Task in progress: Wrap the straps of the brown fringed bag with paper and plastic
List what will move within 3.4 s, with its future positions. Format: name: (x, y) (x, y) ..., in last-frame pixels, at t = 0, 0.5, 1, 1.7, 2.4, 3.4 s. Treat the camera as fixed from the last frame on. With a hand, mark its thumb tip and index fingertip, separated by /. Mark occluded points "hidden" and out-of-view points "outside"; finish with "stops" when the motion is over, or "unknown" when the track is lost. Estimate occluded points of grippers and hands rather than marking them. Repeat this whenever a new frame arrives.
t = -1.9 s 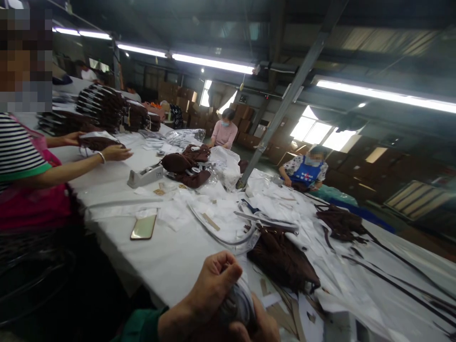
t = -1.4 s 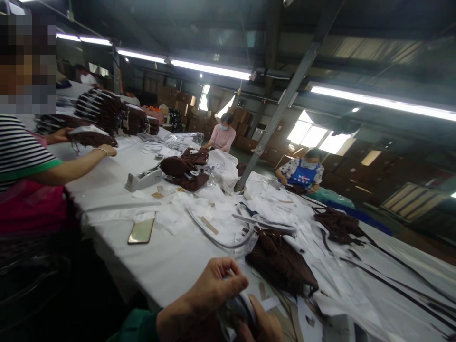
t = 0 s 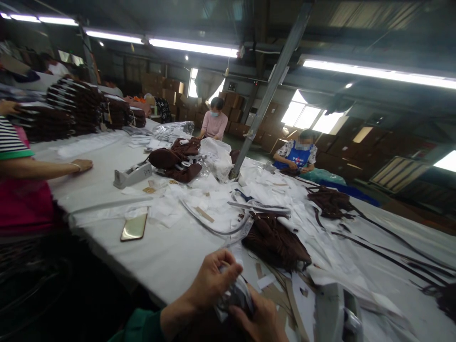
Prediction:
plastic-sleeved bag strap: (235, 294) (241, 302) (240, 290) (246, 295) (227, 290) (235, 277)
left hand: (242, 264)/(234, 269) (258, 291)/(248, 283) (257, 309)/(251, 293) (251, 286)/(247, 284) (244, 271)/(236, 270) (220, 265)/(216, 257)
right hand: (233, 299)/(234, 293) (242, 303)/(240, 290) (241, 311)/(237, 304) (238, 301)/(239, 288) (260, 295)/(259, 319) (266, 320)/(257, 299)

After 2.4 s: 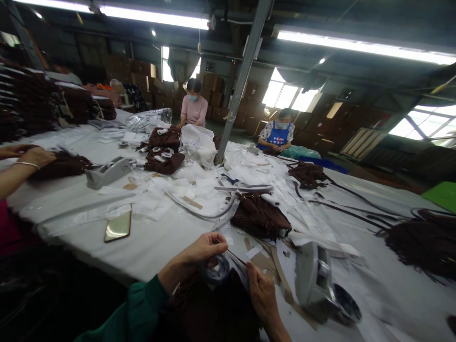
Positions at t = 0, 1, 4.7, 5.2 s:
plastic-sleeved bag strap: (217, 266) (224, 254) hidden hidden
left hand: (230, 247)/(224, 247) (209, 246)/(204, 239) unknown
right hand: (247, 264)/(248, 284) (255, 283)/(246, 268) (284, 277)/(286, 275) (286, 283)/(278, 284)

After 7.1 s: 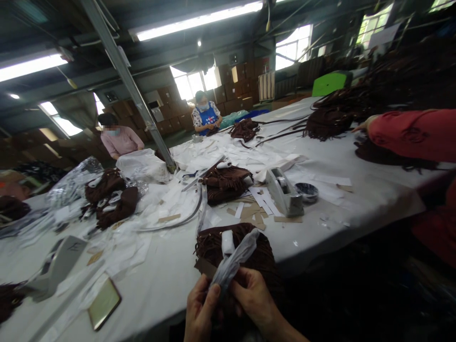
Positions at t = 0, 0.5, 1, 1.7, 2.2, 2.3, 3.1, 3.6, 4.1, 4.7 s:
plastic-sleeved bag strap: (229, 266) (227, 264) (222, 285) (221, 276) (219, 284) (221, 285) (222, 290) (220, 287) (217, 278) (215, 259)
brown and white paper strip: (207, 269) (207, 267) (217, 272) (209, 267) (211, 272) (213, 274) (216, 274) (224, 275) (218, 284) (208, 277)
left hand: (216, 283)/(221, 275) (212, 277)/(220, 276) (224, 289)/(231, 288) (218, 279)/(223, 293) (210, 267)/(213, 290) (211, 267)/(215, 289) (222, 294)/(225, 284) (225, 296)/(230, 289) (217, 285)/(220, 290) (205, 268)/(206, 280)
right hand: (219, 278)/(219, 282) (236, 291)/(230, 273) (225, 267)/(217, 274) (226, 281)/(211, 279) (227, 287)/(215, 288) (226, 290)/(215, 285) (222, 290)/(220, 284) (225, 277)/(217, 271) (225, 276)/(209, 287) (235, 268)/(222, 268)

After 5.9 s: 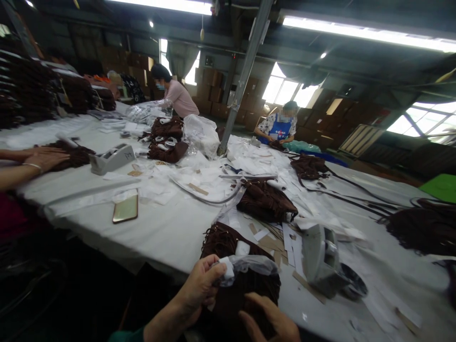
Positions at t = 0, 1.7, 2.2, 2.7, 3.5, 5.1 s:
plastic-sleeved bag strap: (246, 266) hidden hidden (244, 279) (242, 277) (246, 288)
brown and white paper strip: (227, 270) hidden hidden (235, 284) (232, 283) (239, 292)
piece of clear tape: hidden (344, 270) (338, 302) (249, 295) (236, 293) hidden
right hand: (248, 305)/(249, 288) (353, 282)/(348, 284) (342, 300)/(339, 311) (255, 303)/(250, 322) (239, 290)/(234, 306) (248, 292)/(247, 283)

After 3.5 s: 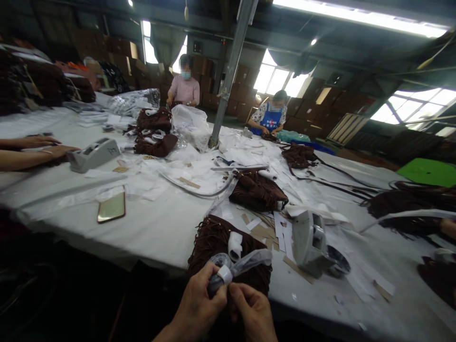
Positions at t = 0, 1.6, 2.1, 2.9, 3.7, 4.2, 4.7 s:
brown fringed bag: (227, 256) (227, 256) (227, 256) (223, 262) (215, 259) (197, 246) (197, 246)
plastic-sleeved bag strap: (235, 267) (239, 278) (241, 281) (252, 234) stops
plastic-sleeved bag strap: (223, 196) (223, 196) (223, 196) (223, 196) (196, 190) (216, 210) (215, 210)
brown and white paper strip: (224, 275) (231, 283) (232, 285) (257, 234) hidden hidden hidden
left hand: (223, 284)/(223, 285) (228, 265)/(229, 276) (233, 271)/(236, 267) (225, 208)/(220, 204) (197, 200)/(201, 189) (206, 218)/(215, 201) (197, 224)/(202, 225)
right hand: (230, 282)/(226, 296) (239, 283)/(238, 274) (242, 282)/(232, 270) (243, 263)/(241, 247) (243, 249)/(237, 238) (236, 205)/(226, 207) (243, 197)/(235, 194)

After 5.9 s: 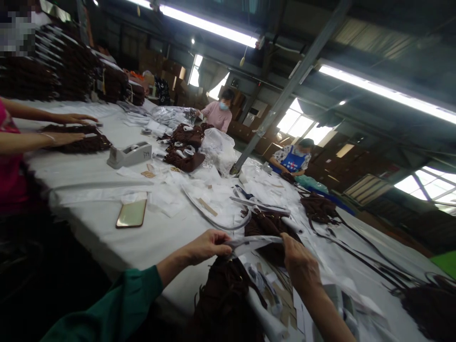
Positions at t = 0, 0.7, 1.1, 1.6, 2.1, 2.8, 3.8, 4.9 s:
plastic-sleeved bag strap: (255, 241) (244, 234) (240, 233) (240, 231) (261, 207) (242, 234) (259, 238) (256, 231)
left hand: (230, 253)/(230, 250) (244, 249)/(239, 250) (243, 243)/(236, 250) (243, 242)/(236, 246) (260, 205)/(254, 214) (232, 238)/(230, 245) (235, 243)/(234, 242) (235, 239)/(235, 241)
right hand: (288, 246)/(281, 237) (254, 228)/(252, 228) (248, 230)/(245, 231) (250, 250)/(239, 237) (260, 218)/(253, 218) (237, 239)/(232, 243) (246, 238)/(243, 242) (245, 235)/(247, 236)

